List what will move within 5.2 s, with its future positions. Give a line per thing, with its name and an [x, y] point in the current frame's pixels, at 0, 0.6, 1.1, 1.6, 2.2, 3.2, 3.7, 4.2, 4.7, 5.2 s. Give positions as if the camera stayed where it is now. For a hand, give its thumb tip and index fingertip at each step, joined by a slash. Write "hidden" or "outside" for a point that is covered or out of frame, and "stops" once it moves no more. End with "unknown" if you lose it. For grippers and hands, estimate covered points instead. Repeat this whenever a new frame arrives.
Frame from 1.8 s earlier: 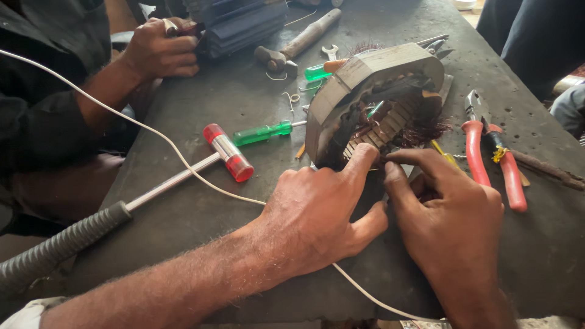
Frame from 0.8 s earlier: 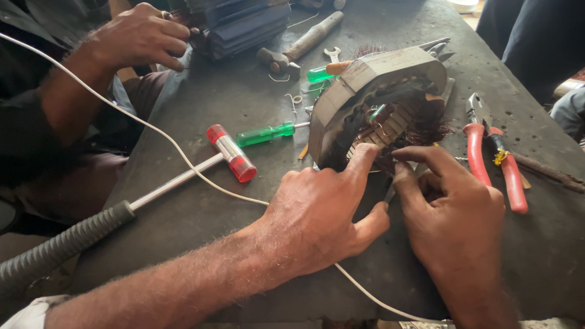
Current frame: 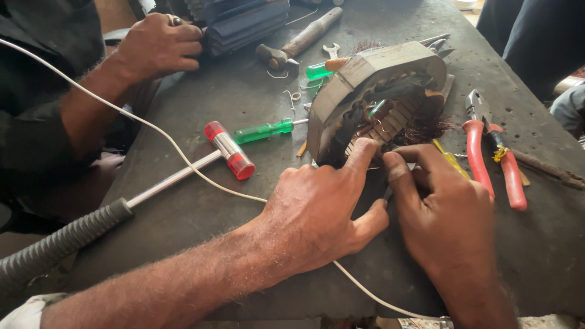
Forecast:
left hand: [379, 208]/[362, 147] [380, 209]/[369, 145] [378, 210]/[371, 131] [384, 209]/[374, 100] [378, 212]/[374, 150] [385, 210]/[365, 131] [384, 209]/[368, 135] stops
right hand: [389, 159]/[397, 153] [392, 161]/[393, 153] [388, 153]/[394, 143] [415, 152]/[418, 142] [403, 168]/[408, 153] [396, 170]/[404, 148] [395, 174]/[405, 159] [393, 173]/[400, 149] [397, 172]/[403, 155] [393, 175]/[401, 148]

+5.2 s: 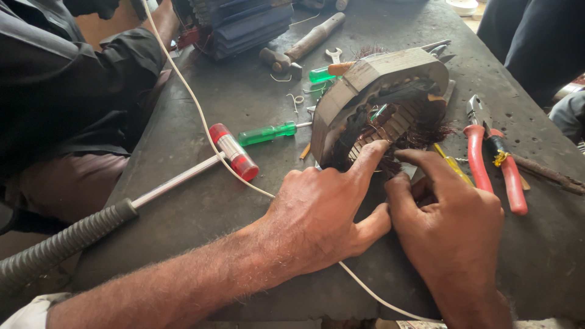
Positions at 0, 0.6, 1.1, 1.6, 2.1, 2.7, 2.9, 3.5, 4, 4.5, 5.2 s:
left hand: [387, 211]/[373, 139] [383, 211]/[364, 145] [384, 213]/[364, 146] [384, 210]/[365, 147] [384, 211]/[365, 143] [383, 212]/[363, 143] [382, 209]/[363, 143] [379, 212]/[360, 156] [377, 215]/[358, 161] [384, 210]/[362, 169] [388, 212]/[377, 163]
right hand: [396, 177]/[404, 151] [393, 178]/[400, 139] [395, 176]/[408, 152] [392, 178]/[401, 151] [392, 182]/[393, 157] [396, 180]/[404, 149] [394, 176]/[400, 141] [387, 180]/[397, 156] [387, 179]/[393, 157] [391, 180]/[389, 158] [385, 181]/[385, 156]

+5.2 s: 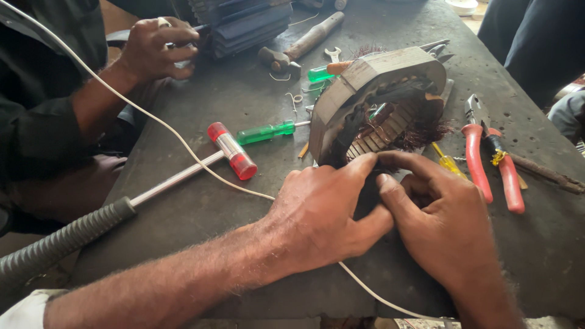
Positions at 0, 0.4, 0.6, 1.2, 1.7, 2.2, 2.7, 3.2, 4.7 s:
left hand: [385, 211]/[375, 163] [382, 215]/[360, 125] [381, 217]/[360, 117] [419, 236]/[374, 166] [426, 224]/[375, 203] [418, 223]/[360, 201] [389, 206]/[361, 200] [382, 205]/[369, 126] [383, 209]/[364, 136]
right hand: [382, 181]/[383, 156] [376, 184]/[385, 128] [381, 188]/[388, 128] [413, 253]/[410, 220] outside/[423, 299] outside/[416, 318] [383, 156]/[390, 141] [398, 137]/[401, 129] [398, 187]/[400, 149]

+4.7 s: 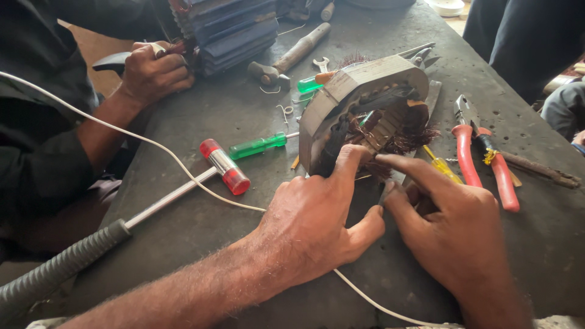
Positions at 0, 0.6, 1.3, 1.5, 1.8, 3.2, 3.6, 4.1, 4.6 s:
left hand: [374, 215]/[351, 145] [371, 216]/[355, 157] [371, 215]/[354, 157] [370, 216]/[352, 155] [370, 215]/[352, 153] [372, 216]/[347, 148] [375, 222]/[349, 137] [380, 224]/[358, 114] [375, 215]/[354, 190]
right hand: [389, 192]/[387, 155] [403, 184]/[402, 165] [400, 186]/[399, 163] [397, 187]/[395, 160] [393, 188]/[390, 151] [385, 192]/[373, 148] [381, 195]/[373, 144] [389, 185]/[392, 133] [395, 183]/[396, 158]

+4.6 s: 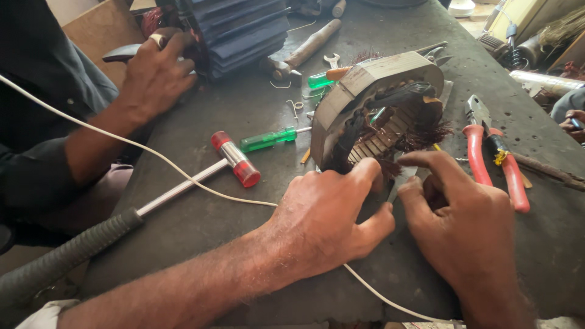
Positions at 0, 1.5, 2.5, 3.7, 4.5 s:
left hand: [387, 213]/[365, 187] [384, 214]/[363, 152] [390, 213]/[362, 125] [390, 223]/[371, 128] [389, 214]/[363, 150]
right hand: [407, 182]/[409, 156] [399, 190]/[390, 151] [409, 178]/[413, 146] [397, 191]/[391, 140] [400, 187]/[400, 151]

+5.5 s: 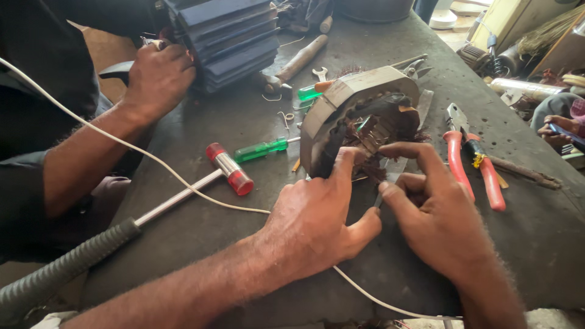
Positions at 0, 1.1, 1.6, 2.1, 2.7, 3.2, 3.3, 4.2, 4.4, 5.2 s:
metal motor stator with copper windings: [361, 123] [361, 123] [361, 123] [362, 127] [360, 126] [368, 121] [365, 120] [367, 131] [397, 171] [361, 134]
left hand: [377, 216]/[343, 142] [369, 216]/[353, 126] [374, 221]/[375, 120] [365, 228]/[362, 191] [360, 230]/[357, 190] [364, 230]/[352, 202] [363, 234]/[351, 205] [352, 162]/[328, 117] [373, 159]/[326, 89] [311, 93]/[339, 126]
right hand: [385, 190]/[385, 152] [377, 202]/[374, 138] [379, 197]/[384, 168] [373, 185]/[361, 148] [371, 190]/[361, 144] [378, 181]/[366, 136] [376, 183]/[361, 135] [379, 199]/[375, 177] [390, 208]/[396, 190] [375, 187]/[375, 162]

